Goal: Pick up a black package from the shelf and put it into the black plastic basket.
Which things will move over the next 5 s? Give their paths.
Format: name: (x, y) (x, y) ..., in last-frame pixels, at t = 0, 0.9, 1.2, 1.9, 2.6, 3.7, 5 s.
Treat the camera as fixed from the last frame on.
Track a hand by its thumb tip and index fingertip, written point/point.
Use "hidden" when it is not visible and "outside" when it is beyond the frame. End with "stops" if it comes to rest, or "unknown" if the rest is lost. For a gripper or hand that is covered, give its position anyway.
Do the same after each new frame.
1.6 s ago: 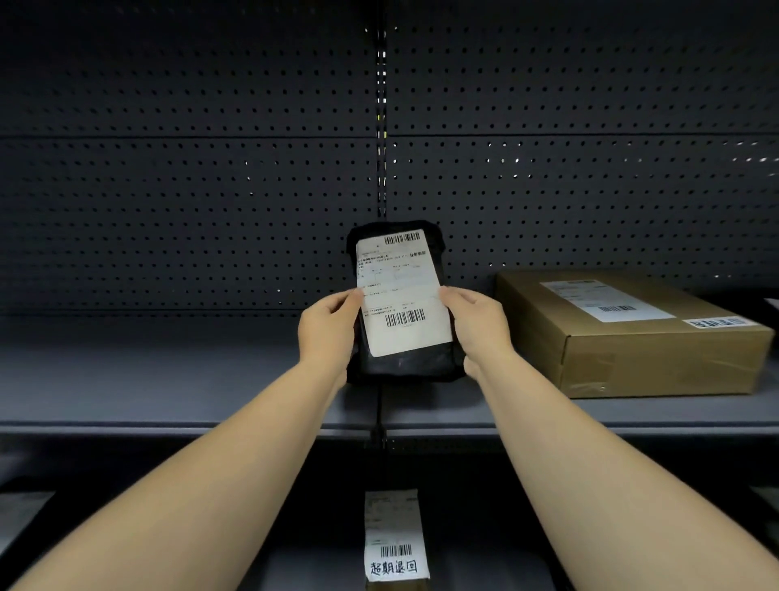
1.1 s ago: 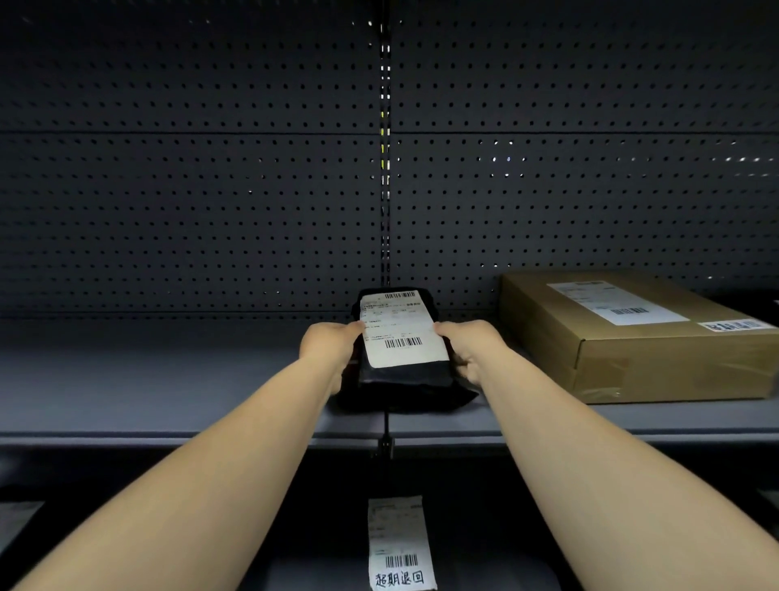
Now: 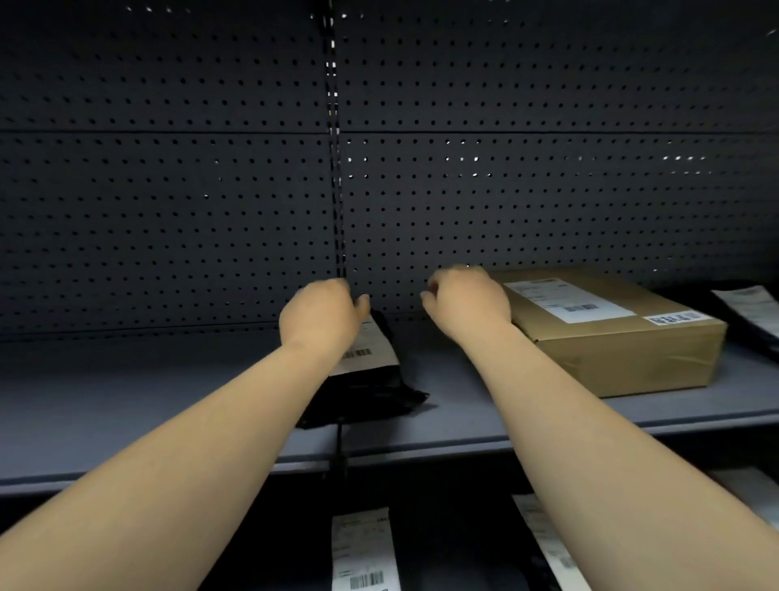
flat cardboard box with labels: (602, 327) (602, 327) (592, 330) (595, 311) (615, 286) outside hidden
left hand: (363, 288)/(342, 305) (526, 277)/(520, 301) (516, 287)/(480, 305) (504, 280)/(507, 306) (489, 302)/(481, 296) (627, 314)/(612, 299) outside
right hand: (424, 281)/(432, 276) (644, 274)/(640, 271) (650, 286)/(650, 300) (650, 279)/(644, 296) (696, 288)/(685, 277) outside unknown

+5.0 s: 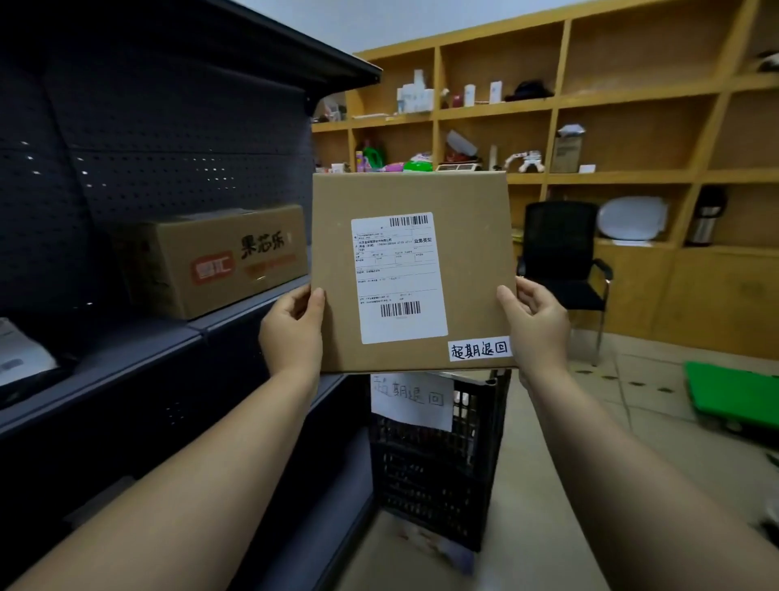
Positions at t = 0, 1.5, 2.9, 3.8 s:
flat cardboard box with labels: (414, 271) (451, 299) (453, 337) (452, 327)
left hand: (314, 288)/(312, 283) (410, 297)/(412, 301) (417, 331)/(418, 336) (421, 320)/(421, 322)
right hand: (502, 285)/(511, 275) (491, 301)/(494, 306) (488, 338)/(493, 344) (483, 327)/(486, 328)

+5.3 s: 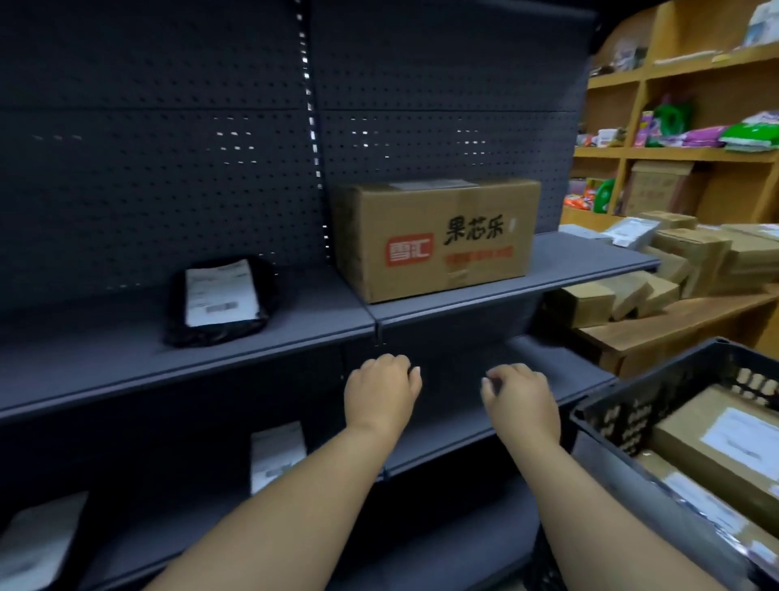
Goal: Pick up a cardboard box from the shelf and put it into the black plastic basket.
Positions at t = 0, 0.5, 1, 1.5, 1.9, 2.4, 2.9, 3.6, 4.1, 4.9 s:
black package with white label: (222, 299) (222, 299) (222, 299) (228, 304) (225, 299) (179, 237) (152, 232) (183, 292) (182, 295) (349, 216)
left hand: (416, 361)/(405, 375) (221, 346)/(216, 370) (167, 287)/(165, 295) (187, 274)/(187, 291) (193, 268)/(195, 285) (154, 235)/(164, 227) (140, 240)/(148, 229) (174, 288)/(179, 292) (177, 293)/(178, 303) (238, 229)/(220, 221)
right hand: (488, 371)/(491, 366) (315, 343)/(321, 339) (269, 287)/(282, 281) (259, 273)/(265, 281) (254, 272)/(258, 281) (235, 224)/(225, 220) (225, 231)/(215, 220) (238, 285)/(238, 285) (239, 290)/(241, 293) (294, 234)/(305, 219)

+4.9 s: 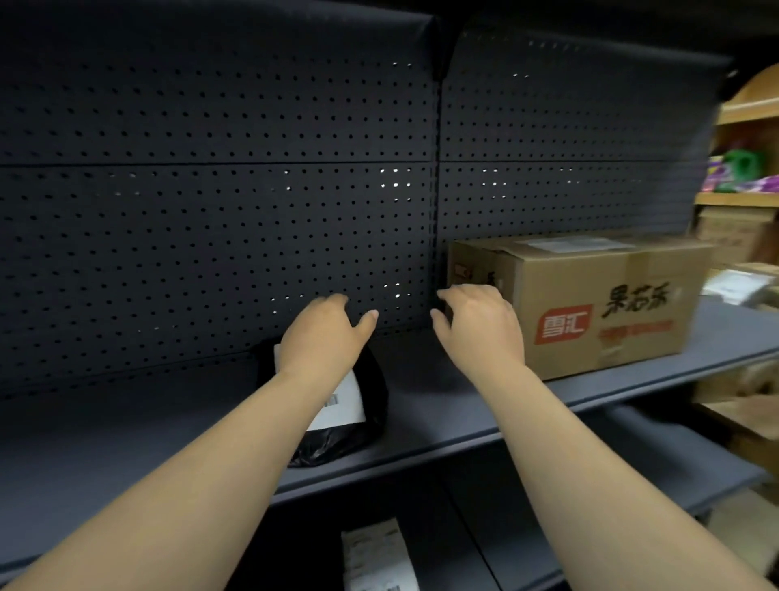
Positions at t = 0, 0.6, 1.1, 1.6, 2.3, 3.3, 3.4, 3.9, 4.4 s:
large cardboard box with red logo: (584, 302) (584, 302) (582, 307) (583, 305) (601, 228) (626, 239) (630, 233) (627, 270) (604, 290)
left hand: (374, 302)/(344, 289) (506, 216)/(462, 219) (525, 222)/(470, 231) (518, 229)/(477, 248) (523, 214)/(486, 210) (518, 246)/(494, 235) (521, 239)/(497, 227) (509, 198)/(462, 223) (495, 216)/(462, 247)
right hand: (434, 306)/(440, 287) (595, 201)/(592, 184) (655, 223)/(668, 235) (653, 228)/(664, 244) (679, 204)/(674, 215) (704, 225)/(700, 230) (705, 217)/(701, 223) (667, 207)/(694, 220) (640, 230)/(651, 236)

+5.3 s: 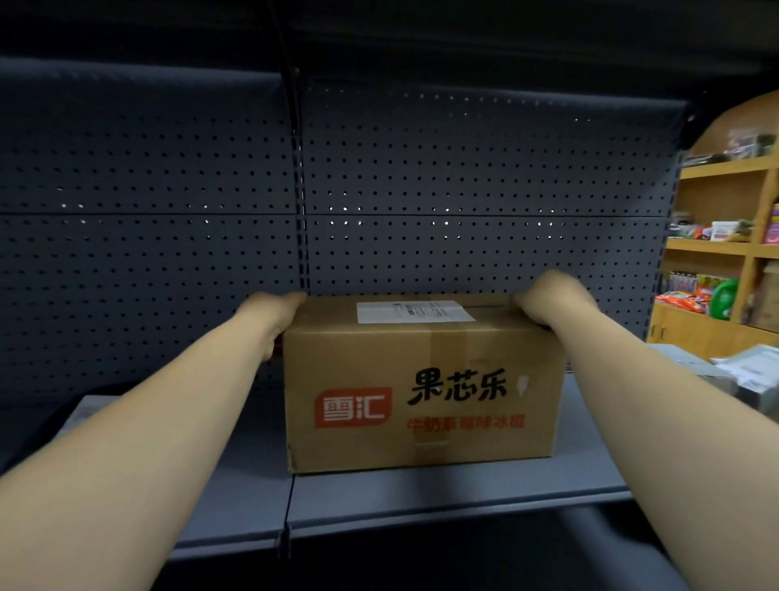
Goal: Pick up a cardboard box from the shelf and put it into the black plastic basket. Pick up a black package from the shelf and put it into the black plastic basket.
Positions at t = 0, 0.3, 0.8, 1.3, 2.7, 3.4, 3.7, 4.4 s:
left hand: (310, 289)/(297, 308) (285, 288)/(265, 288) (111, 402)/(94, 385) outside unknown
right hand: (524, 296)/(536, 310) (470, 279)/(483, 283) (276, 371)/(293, 355) outside unknown

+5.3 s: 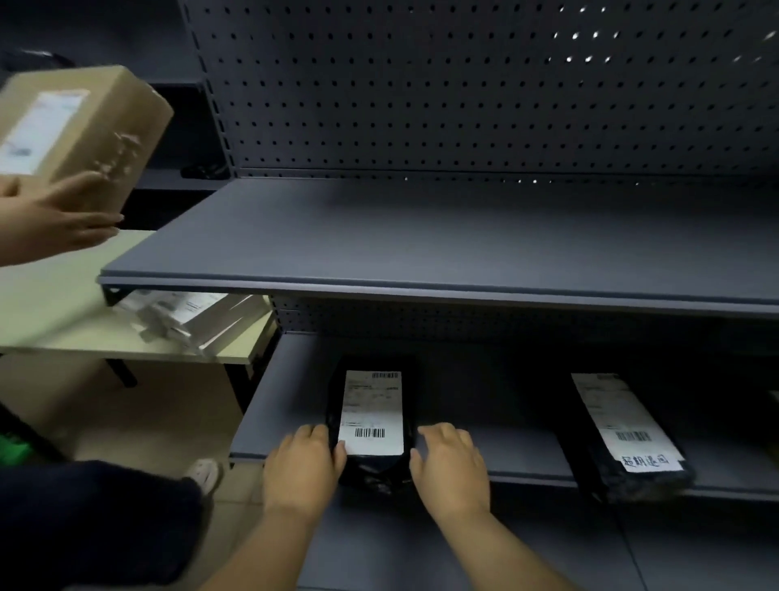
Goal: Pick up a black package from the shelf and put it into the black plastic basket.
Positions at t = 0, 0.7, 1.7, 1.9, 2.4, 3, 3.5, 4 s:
small black package with white label: (372, 420) (373, 423) (371, 416) (368, 418) (375, 415) (374, 411) (371, 413) (372, 400)
left hand: (340, 434)/(326, 437) (345, 416)/(351, 421) (334, 431)/(337, 425) (333, 431)/(337, 426) (344, 414)/(342, 414) (346, 411)/(342, 412) (335, 409)/(322, 410) (416, 415)/(404, 401)
right hand: (413, 441)/(417, 415) (401, 426)/(406, 426) (401, 441)/(407, 432) (399, 444)/(407, 432) (405, 419)/(410, 419) (402, 415)/(407, 418) (416, 413)/(422, 419) (488, 431)/(488, 423)

